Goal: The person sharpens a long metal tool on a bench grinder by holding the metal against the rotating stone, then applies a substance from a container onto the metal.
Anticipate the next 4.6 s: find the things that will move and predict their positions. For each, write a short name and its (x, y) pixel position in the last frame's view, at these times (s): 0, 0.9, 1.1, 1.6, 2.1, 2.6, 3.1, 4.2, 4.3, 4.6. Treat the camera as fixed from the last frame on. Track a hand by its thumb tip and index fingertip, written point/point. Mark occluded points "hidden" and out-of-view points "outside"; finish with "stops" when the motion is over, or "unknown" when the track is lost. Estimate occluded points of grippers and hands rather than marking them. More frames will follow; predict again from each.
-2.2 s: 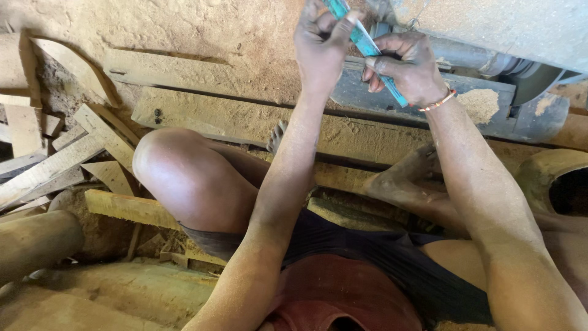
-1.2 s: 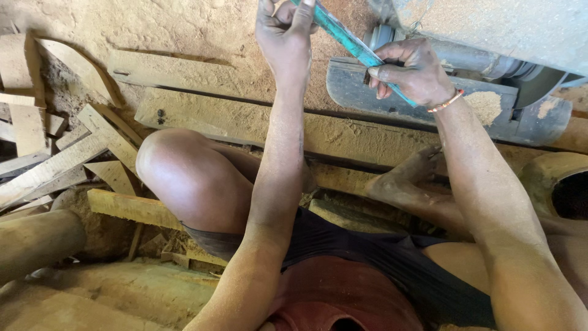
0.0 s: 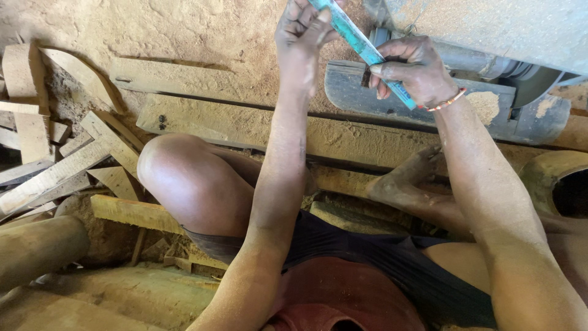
long teal metal blade: (353, 37) (350, 44) (349, 47) (345, 49) (337, 39) (339, 42) (352, 54) (376, 63) (378, 61) (382, 60)
left hand: (325, 13)/(321, 2) (316, 18)/(313, 6) (305, 15)/(303, 0) (284, 12)/outside (271, 11)/outside (270, 18)/(245, 3) unknown
right hand: (375, 68)/(369, 64) (377, 72)/(363, 67) (375, 75)/(363, 71) (374, 77)/(367, 72) (369, 78)/(363, 55) (374, 73)/(367, 52) (394, 77)/(385, 61) (408, 71)/(410, 62) (410, 71)/(413, 62) (426, 72)/(432, 63)

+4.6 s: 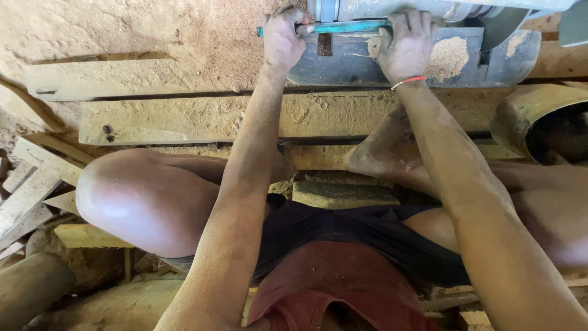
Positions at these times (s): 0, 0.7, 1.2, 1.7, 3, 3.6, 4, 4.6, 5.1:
long teal metal blade: (341, 27) (347, 24) (343, 25) (340, 25) (333, 25) (329, 26) (327, 26) (321, 25) (317, 25)
left hand: (306, 25)/(304, 26) (307, 21)/(306, 23) (301, 19)/(297, 25) (300, 20)/(293, 26) (290, 20)/(285, 25) (282, 21)/(282, 24) (287, 21)/(282, 22) (272, 19)/(275, 21) (263, 20)/(271, 22)
right hand: (389, 31)/(394, 20) (418, 27)/(426, 24) (411, 27)/(419, 24) (404, 26)/(413, 27) (400, 26)/(408, 24) (396, 27)/(404, 24) (393, 25)/(401, 24) (387, 24)/(395, 24) (381, 24)/(392, 25)

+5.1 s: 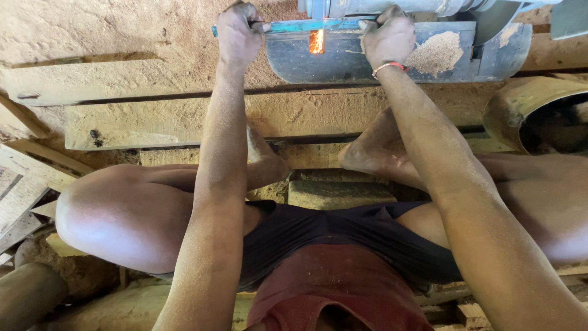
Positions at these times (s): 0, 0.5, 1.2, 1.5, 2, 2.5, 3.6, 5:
long teal metal blade: (306, 25) (302, 26) (298, 26) (295, 26) (292, 27) (289, 27) (280, 28) (270, 28)
left hand: (251, 20)/(258, 23) (249, 22)/(254, 23) (246, 20)/(249, 23) (244, 21)/(248, 23) (240, 21)/(245, 24) (239, 21)/(241, 24) (230, 22)/(233, 25) (221, 19)/(223, 25)
right hand: (370, 22)/(381, 24) (366, 23)/(377, 24) (362, 22)/(372, 24) (359, 23)/(369, 25) (353, 23)/(367, 26) (351, 23)/(363, 26) (343, 24)/(354, 25) (335, 24)/(345, 25)

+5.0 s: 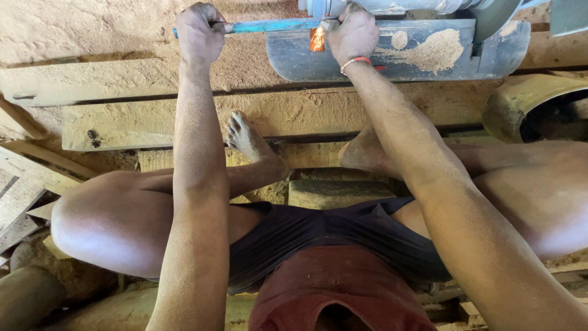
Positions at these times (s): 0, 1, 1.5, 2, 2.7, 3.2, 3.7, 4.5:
long teal metal blade: (267, 26) (260, 26) (257, 25) (256, 26) (268, 31) (309, 25) (332, 31) (345, 28)
left hand: (218, 18)/(220, 23) (212, 19)/(213, 23) (207, 17)/(209, 21) (205, 19)/(207, 22) (222, 25)/(220, 26) (250, 23)/(252, 23) (282, 35)/(280, 37) (305, 44)/(297, 34)
right hand: (333, 21)/(343, 22) (325, 22)/(337, 24) (323, 22)/(333, 24) (320, 23)/(331, 24) (328, 31)/(339, 32) (383, 14)/(390, 24) (414, 16)/(416, 18) (426, 18)/(434, 3)

